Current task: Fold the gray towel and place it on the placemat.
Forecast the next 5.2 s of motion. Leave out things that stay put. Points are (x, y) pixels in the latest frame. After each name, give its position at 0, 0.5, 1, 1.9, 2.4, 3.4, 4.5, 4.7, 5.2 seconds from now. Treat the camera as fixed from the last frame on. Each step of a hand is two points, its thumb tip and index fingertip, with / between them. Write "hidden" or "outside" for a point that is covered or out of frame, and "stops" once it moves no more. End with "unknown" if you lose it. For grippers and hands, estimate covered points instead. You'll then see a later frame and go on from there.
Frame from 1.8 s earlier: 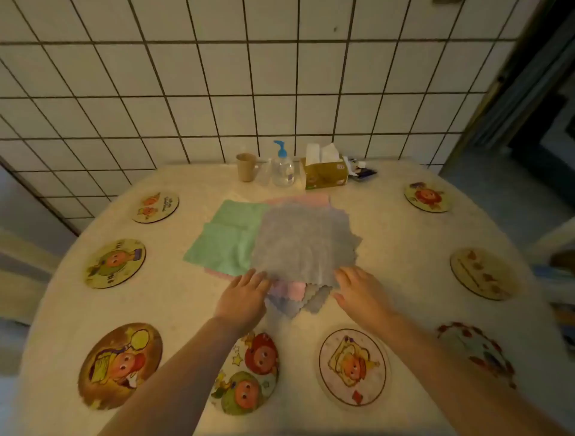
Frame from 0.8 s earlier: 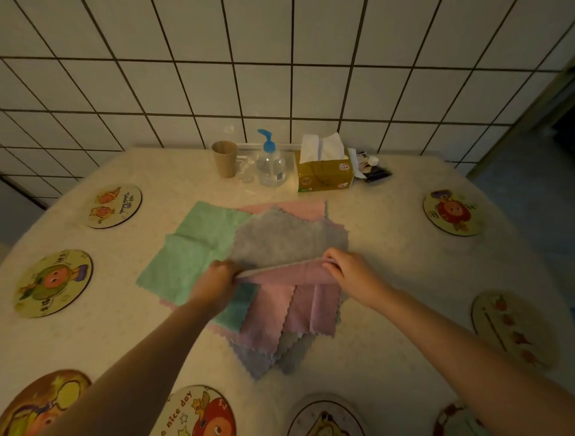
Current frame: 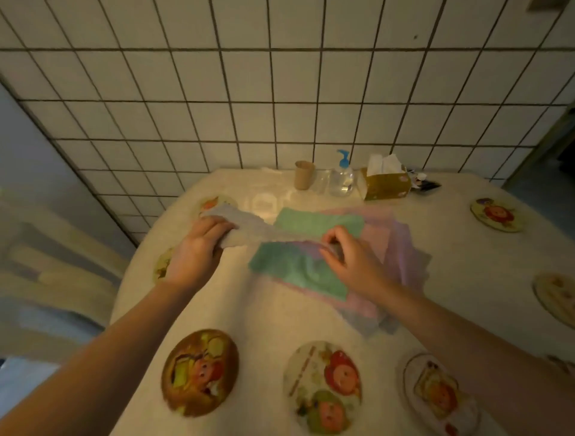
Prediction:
gray and purple towel: (265, 232) (224, 378) (230, 354) (236, 342) (237, 343) (237, 341) (242, 357) (237, 353) (214, 346)
left hand: (224, 244)/(230, 227) outside/(186, 416) (175, 351)/(169, 361) (190, 324)/(184, 326) (193, 319)/(189, 317) (189, 395)/(197, 371) (273, 387)/(265, 363) (261, 377)/(252, 355) (200, 363)/(209, 362)
right hand: (323, 249)/(325, 243) (287, 423)/(277, 425) (286, 341)/(291, 350) (291, 314)/(296, 317) (286, 313)/(292, 314) (293, 384)/(266, 361) (291, 332)/(262, 342) (280, 337)/(258, 344) (223, 320)/(231, 319)

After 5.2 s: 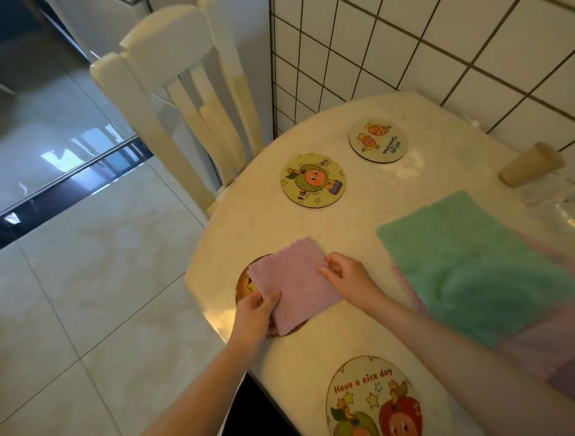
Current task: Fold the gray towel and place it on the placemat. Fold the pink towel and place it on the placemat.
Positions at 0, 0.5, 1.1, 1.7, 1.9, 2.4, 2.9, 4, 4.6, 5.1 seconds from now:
gray and purple towel: (296, 284) (291, 286) (295, 289) (299, 277) (306, 251) (348, 144) (387, 134) (384, 137) stops
green and pink towel: (472, 265) (472, 265) (472, 265) (472, 265) (472, 265) (472, 265) (472, 265) (472, 265) (473, 261) (492, 251)
left hand: (277, 291)/(284, 294) (266, 293)/(262, 303) (282, 311)/(271, 317) (277, 301)/(271, 293) (272, 261)/(276, 255) (322, 125)/(320, 133) (367, 111)/(367, 109) (393, 236)/(403, 230) (430, 313)/(435, 299) (416, 238)/(417, 235)
right hand: (319, 268)/(329, 275) (317, 264)/(322, 263) (306, 256)/(287, 243) (316, 245)/(309, 234) (339, 236)/(336, 236) (384, 154)/(386, 151) (411, 151)/(415, 148) (449, 290)/(448, 290) (467, 327)/(466, 337) (522, 299)/(521, 295)

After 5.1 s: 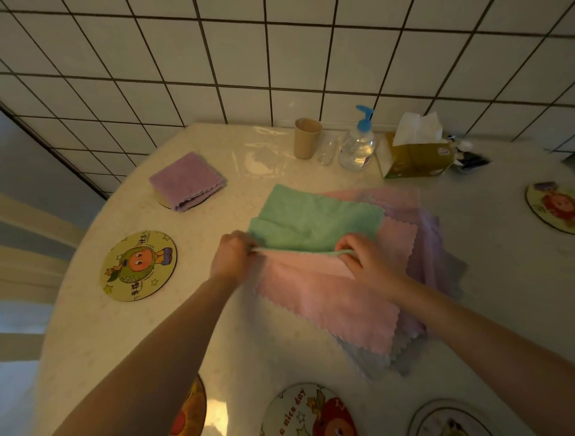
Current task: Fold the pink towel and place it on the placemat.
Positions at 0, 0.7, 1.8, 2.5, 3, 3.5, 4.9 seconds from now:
green and pink towel: (313, 227) (160, 270) (163, 394) (180, 365) (179, 362) (171, 368) (185, 401)
left hand: (256, 255)/(257, 251) (90, 297)/(102, 275) (67, 403)/(71, 399) (101, 343)/(100, 355) (87, 343)/(86, 349) outside/(158, 406) outside/(226, 415)
right hand: (343, 256)/(341, 253) (267, 285)/(252, 283) (238, 370)/(240, 362) (247, 318)/(250, 321) (246, 306)/(252, 310) (259, 433)/(215, 392) (253, 409)/(212, 416)

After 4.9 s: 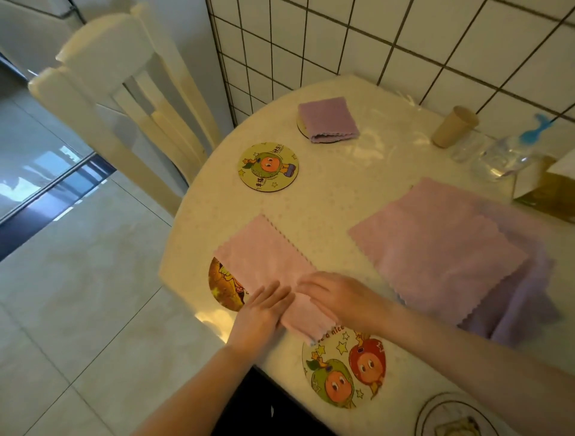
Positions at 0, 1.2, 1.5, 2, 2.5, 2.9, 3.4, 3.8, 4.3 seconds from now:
green and pink towel: (274, 271) (256, 251) (256, 254) (257, 255) (249, 242) (256, 163) (270, 164) stops
left hand: (291, 319)/(292, 301) (242, 263)/(246, 269) (244, 271)/(244, 281) (254, 277)/(246, 289) (245, 268)/(241, 267) (226, 164)/(224, 160) (251, 146)/(246, 142) (241, 143)/(243, 138) (320, 227)/(327, 218)
right hand: (323, 303)/(296, 288) (275, 233)/(290, 238) (274, 233)/(289, 243) (260, 218)/(253, 205) (250, 216)/(254, 213) (283, 166)/(279, 158) (289, 180)/(292, 178) (309, 189)/(310, 184) (381, 266)/(380, 259)

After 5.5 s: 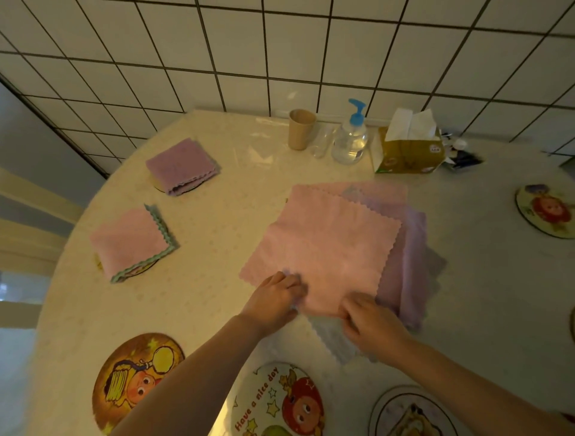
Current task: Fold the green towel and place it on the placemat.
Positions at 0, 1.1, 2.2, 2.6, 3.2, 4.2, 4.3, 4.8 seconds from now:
pink and green towel: (323, 249) (217, 308) (216, 376) (218, 367) (212, 378) (212, 378) (212, 378) (205, 386)
left hand: (297, 312)/(304, 294) (136, 349)/(144, 321) (148, 341)/(145, 348) (153, 332)/(147, 341) (179, 419)/(191, 381) outside/(244, 396) (257, 427)/(248, 386) (249, 434)/(244, 386)
right hand: (343, 320)/(350, 320) (279, 354)/(282, 336) (286, 347)/(291, 347) (286, 339)/(293, 342) (274, 415)/(253, 386) outside (278, 419)/(253, 408) (290, 367)/(261, 356)

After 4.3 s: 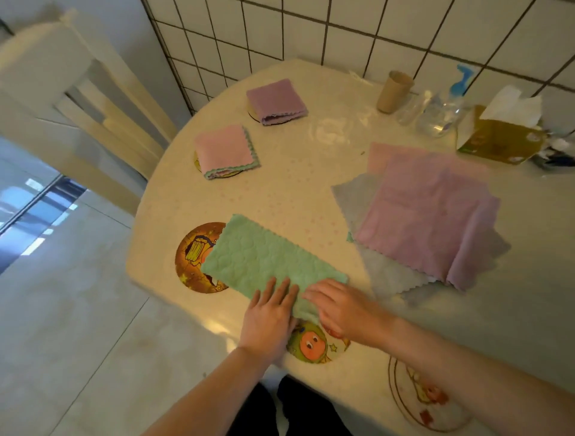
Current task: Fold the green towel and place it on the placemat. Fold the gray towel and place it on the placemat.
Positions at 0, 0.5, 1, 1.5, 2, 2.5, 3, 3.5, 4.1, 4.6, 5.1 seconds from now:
pink and green towel: (272, 265) (267, 267) (261, 258) (243, 254) (243, 255) (243, 250) (205, 255) (210, 250) (212, 257) stops
purple and gray towel: (429, 216) (429, 216) (429, 216) (429, 216) (429, 216) (429, 216) (429, 216) (429, 216) (429, 216) (424, 221) (427, 201)
left hand: (298, 315)/(296, 286) (297, 308)/(296, 281) (248, 274)/(255, 270) (246, 277)/(234, 274) (246, 283)/(237, 286) (244, 285)/(237, 283) (191, 285)/(183, 289) (201, 282)/(197, 240) (397, 287)/(395, 265) (433, 268)/(426, 251) (418, 248)/(418, 230)
right hand: (321, 309)/(304, 294) (334, 284)/(312, 268) (264, 219)/(265, 219) (238, 220)/(245, 217) (239, 225)/(237, 213) (242, 219)/(245, 216) (215, 224)/(221, 219) (255, 216)/(256, 209) (447, 292)/(454, 280) (453, 296)/(458, 282) (509, 218)/(514, 217)

